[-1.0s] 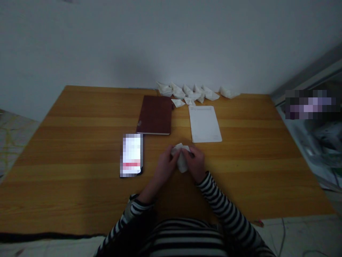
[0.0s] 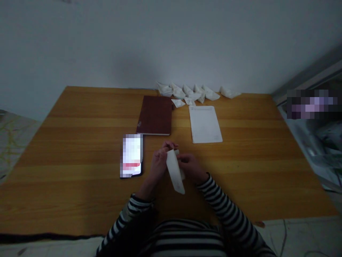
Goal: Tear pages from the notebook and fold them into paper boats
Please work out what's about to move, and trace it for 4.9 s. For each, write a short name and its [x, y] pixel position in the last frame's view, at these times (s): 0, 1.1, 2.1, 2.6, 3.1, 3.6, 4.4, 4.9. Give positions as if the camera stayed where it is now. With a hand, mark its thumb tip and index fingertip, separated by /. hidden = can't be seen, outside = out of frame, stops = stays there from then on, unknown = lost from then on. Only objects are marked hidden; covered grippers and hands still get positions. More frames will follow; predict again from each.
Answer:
folded white notebook page: [175, 170] [180, 163] [179, 162] [179, 162] [182, 162] [182, 160] [183, 159] [178, 169]
left hand: [167, 148]/[172, 158] [178, 149]/[181, 149] [176, 152]/[178, 146] [179, 152]/[182, 149] [177, 150]/[177, 153] [175, 148]/[176, 156] [176, 153]/[176, 161] [176, 154]/[181, 154]
right hand: [175, 162]/[171, 162] [183, 152]/[183, 155] [181, 153]/[180, 140] [183, 154]/[181, 142] [186, 151]/[183, 156] [188, 150]/[188, 158] [193, 147]/[192, 153] [182, 154]/[182, 159]

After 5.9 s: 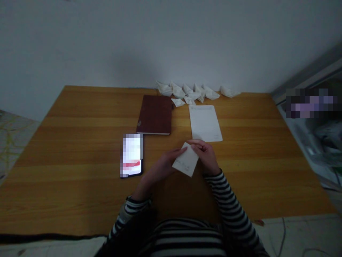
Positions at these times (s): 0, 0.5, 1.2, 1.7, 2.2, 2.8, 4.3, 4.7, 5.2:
folded white notebook page: [186, 159] [181, 152] [174, 154] [170, 158] [176, 160] stops
left hand: [185, 170]/[188, 150] [178, 148]/[177, 140] [168, 144]/[175, 142] [167, 142]/[175, 144] [173, 145]/[182, 145] [172, 145]/[174, 155] [175, 150]/[179, 152] [173, 148]/[178, 150] [171, 146]/[171, 155]
right hand: [191, 146]/[187, 143] [186, 148]/[186, 142] [177, 158]/[168, 148] [172, 160]/[163, 151] [178, 157]/[172, 147] [177, 159]/[168, 153] [181, 161]/[171, 156] [180, 160]/[171, 155] [177, 162]/[167, 159]

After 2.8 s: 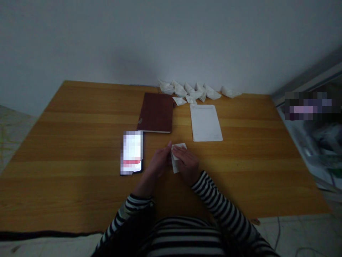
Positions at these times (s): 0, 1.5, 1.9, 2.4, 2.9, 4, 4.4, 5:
folded white notebook page: [177, 157] [180, 156] [179, 156] [177, 157] [177, 158] [181, 152] [181, 151] [179, 153]
left hand: [174, 143]/[175, 153] [176, 148]/[180, 150] [175, 146]/[179, 149] [173, 144]/[172, 154] [174, 145]/[174, 156] [179, 149]/[181, 151] [177, 147]/[181, 150] [174, 148]/[175, 155]
right hand: [178, 158]/[169, 151] [182, 159]/[173, 154] [181, 159]/[172, 153] [178, 161]/[169, 157] [176, 161]/[167, 160] [178, 149]/[178, 148] [181, 147]/[178, 150] [178, 151]/[177, 147]

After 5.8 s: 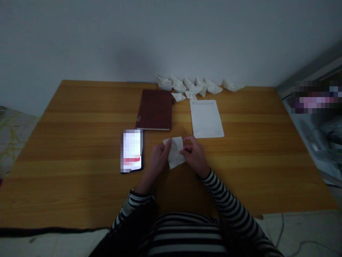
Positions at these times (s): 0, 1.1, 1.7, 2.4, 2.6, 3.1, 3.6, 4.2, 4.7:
folded white notebook page: [175, 151] [179, 147] [179, 145] stops
left hand: [173, 141]/[170, 156] [170, 157]/[174, 153] [167, 146]/[166, 150] [166, 147]/[166, 148] [174, 161]/[180, 149] [175, 164]/[177, 150] [174, 160]/[175, 147] [166, 161]/[168, 147] [167, 161]/[169, 146]
right hand: [181, 151]/[183, 142] [183, 156]/[178, 156] [184, 147]/[184, 151] [184, 147]/[183, 148] [184, 147]/[183, 148] [184, 147]/[183, 149] [184, 147]/[183, 148] [184, 146]/[183, 144] [186, 164]/[179, 150]

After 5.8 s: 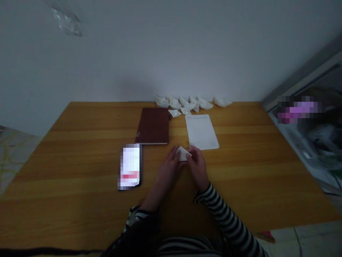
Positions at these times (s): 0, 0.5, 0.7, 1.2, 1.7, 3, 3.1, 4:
folded white notebook page: [183, 154] [176, 164] [174, 159] [175, 167] [174, 169] [177, 166] [177, 164] [175, 167]
right hand: [187, 155]/[190, 147] [179, 157]/[180, 151] [180, 157]/[182, 149] [179, 162]/[180, 163] [181, 164]/[180, 162] [179, 159]/[179, 159] [180, 158]/[180, 158] [178, 164]/[175, 162]

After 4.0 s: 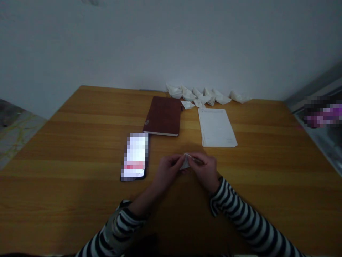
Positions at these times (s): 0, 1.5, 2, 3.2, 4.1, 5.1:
folded white notebook page: [185, 162] [183, 161] [179, 157] [180, 153] [178, 152] [185, 163]
left hand: [188, 157]/[191, 163] [184, 155]/[186, 156] [179, 152]/[184, 152] [179, 153]/[182, 149] [179, 152]/[183, 147] [186, 156]/[188, 159]
right hand: [188, 159]/[185, 156] [188, 162]/[180, 154] [186, 163]/[179, 149] [189, 163]/[182, 152] [187, 166]/[178, 154] [186, 159]/[180, 164]

